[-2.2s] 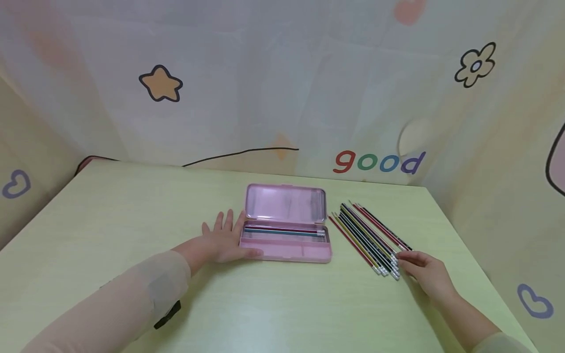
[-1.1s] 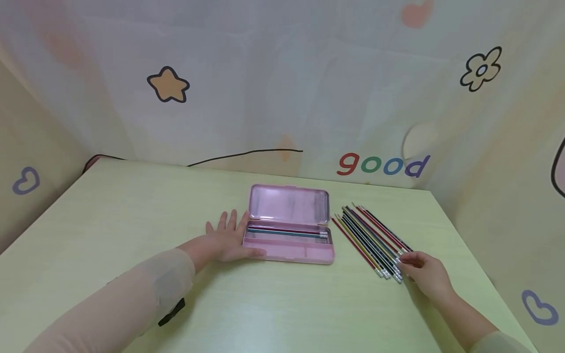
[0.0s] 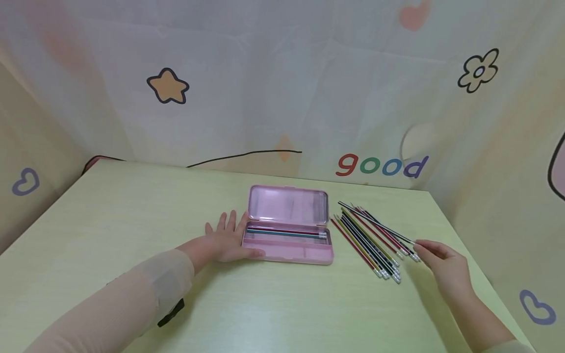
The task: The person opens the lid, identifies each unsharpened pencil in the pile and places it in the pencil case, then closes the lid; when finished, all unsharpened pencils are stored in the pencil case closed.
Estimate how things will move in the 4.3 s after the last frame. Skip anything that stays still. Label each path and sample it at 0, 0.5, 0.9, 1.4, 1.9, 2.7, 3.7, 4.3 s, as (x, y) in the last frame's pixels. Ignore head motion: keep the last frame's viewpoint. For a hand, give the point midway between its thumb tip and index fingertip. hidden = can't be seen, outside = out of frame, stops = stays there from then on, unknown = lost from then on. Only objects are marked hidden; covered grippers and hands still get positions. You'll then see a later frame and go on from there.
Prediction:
black and silver striped pencil: (377, 224) (348, 218) (330, 219) (310, 225) (290, 231) (287, 234) stops
right hand: (406, 237) (381, 229) (366, 226) (348, 225) (332, 228) (327, 232) (346, 227) (377, 233)

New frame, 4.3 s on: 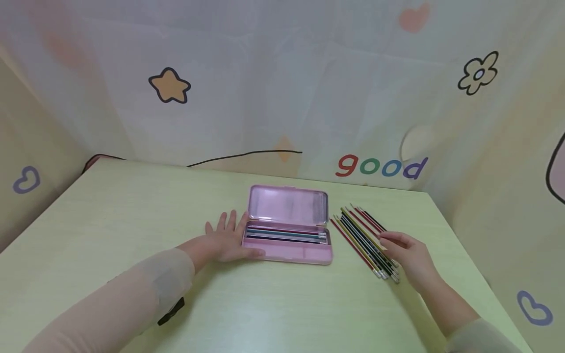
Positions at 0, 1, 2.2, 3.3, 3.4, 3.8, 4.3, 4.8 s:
yellow striped pencil: (368, 235) (368, 235) (369, 235) (365, 226) (364, 225) (342, 226) (320, 226) (304, 229)
right hand: (376, 234) (393, 257) (392, 256) (399, 236) (396, 236) (379, 233) (357, 228) (341, 227)

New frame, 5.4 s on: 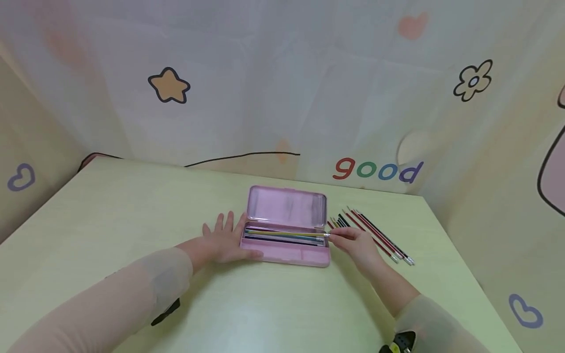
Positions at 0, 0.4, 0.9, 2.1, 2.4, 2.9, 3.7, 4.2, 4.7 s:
dark green striped pencil: (364, 243) (364, 243) (364, 243) (364, 243) (364, 243) (364, 243) (364, 243) (365, 242) (374, 225)
right hand: (329, 231) (324, 231) (323, 231) (355, 230) (371, 234) (384, 248) (384, 263) (384, 262) (402, 237)

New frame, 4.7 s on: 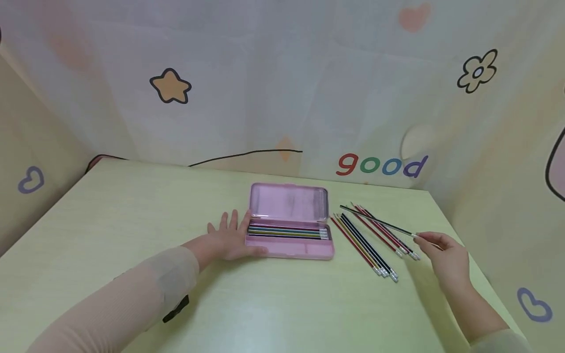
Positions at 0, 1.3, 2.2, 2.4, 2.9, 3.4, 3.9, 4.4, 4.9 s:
dark green striped pencil: (378, 221) (318, 225) (290, 228) stops
right hand: (407, 232) (356, 226) (330, 224) (328, 225) (327, 225) (330, 225) (350, 226) (378, 242) (388, 260)

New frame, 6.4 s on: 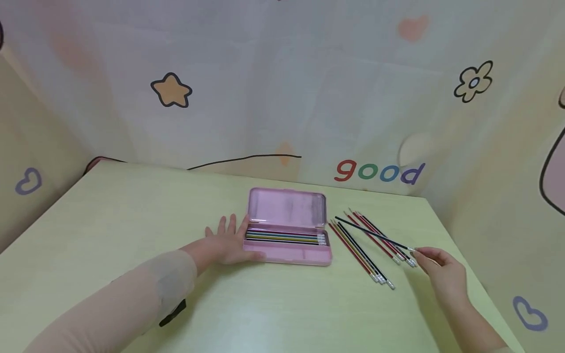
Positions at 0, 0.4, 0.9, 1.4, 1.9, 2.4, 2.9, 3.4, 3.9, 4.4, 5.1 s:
dark blue pencil: (374, 233) (357, 232) (330, 231) (307, 233) (290, 233) (287, 235) stops
black pencil: (365, 255) (365, 255) (365, 255) (365, 255) (365, 255) (365, 255) (365, 255) (365, 255) (365, 255) (365, 254) (369, 241)
right hand: (405, 244) (391, 240) (367, 235) (346, 230) (332, 230) (327, 233) (332, 231) (360, 238) (375, 254) (384, 275) (397, 254)

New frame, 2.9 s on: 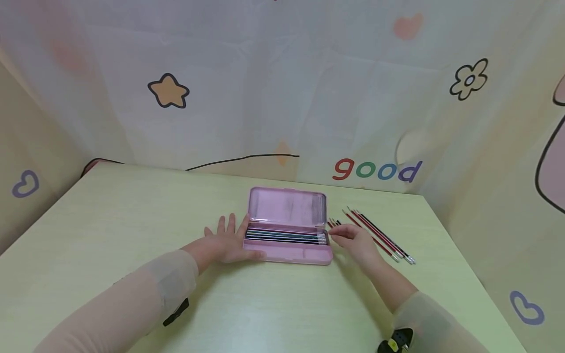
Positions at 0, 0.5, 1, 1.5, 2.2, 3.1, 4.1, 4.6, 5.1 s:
black pencil: (364, 252) (364, 252) (364, 252) (364, 252) (368, 239) (348, 225) (293, 230) (285, 231) (285, 234)
right hand: (331, 230) (359, 236) (374, 252) (383, 272) (396, 252) (380, 232) (333, 226) (323, 226) (323, 229)

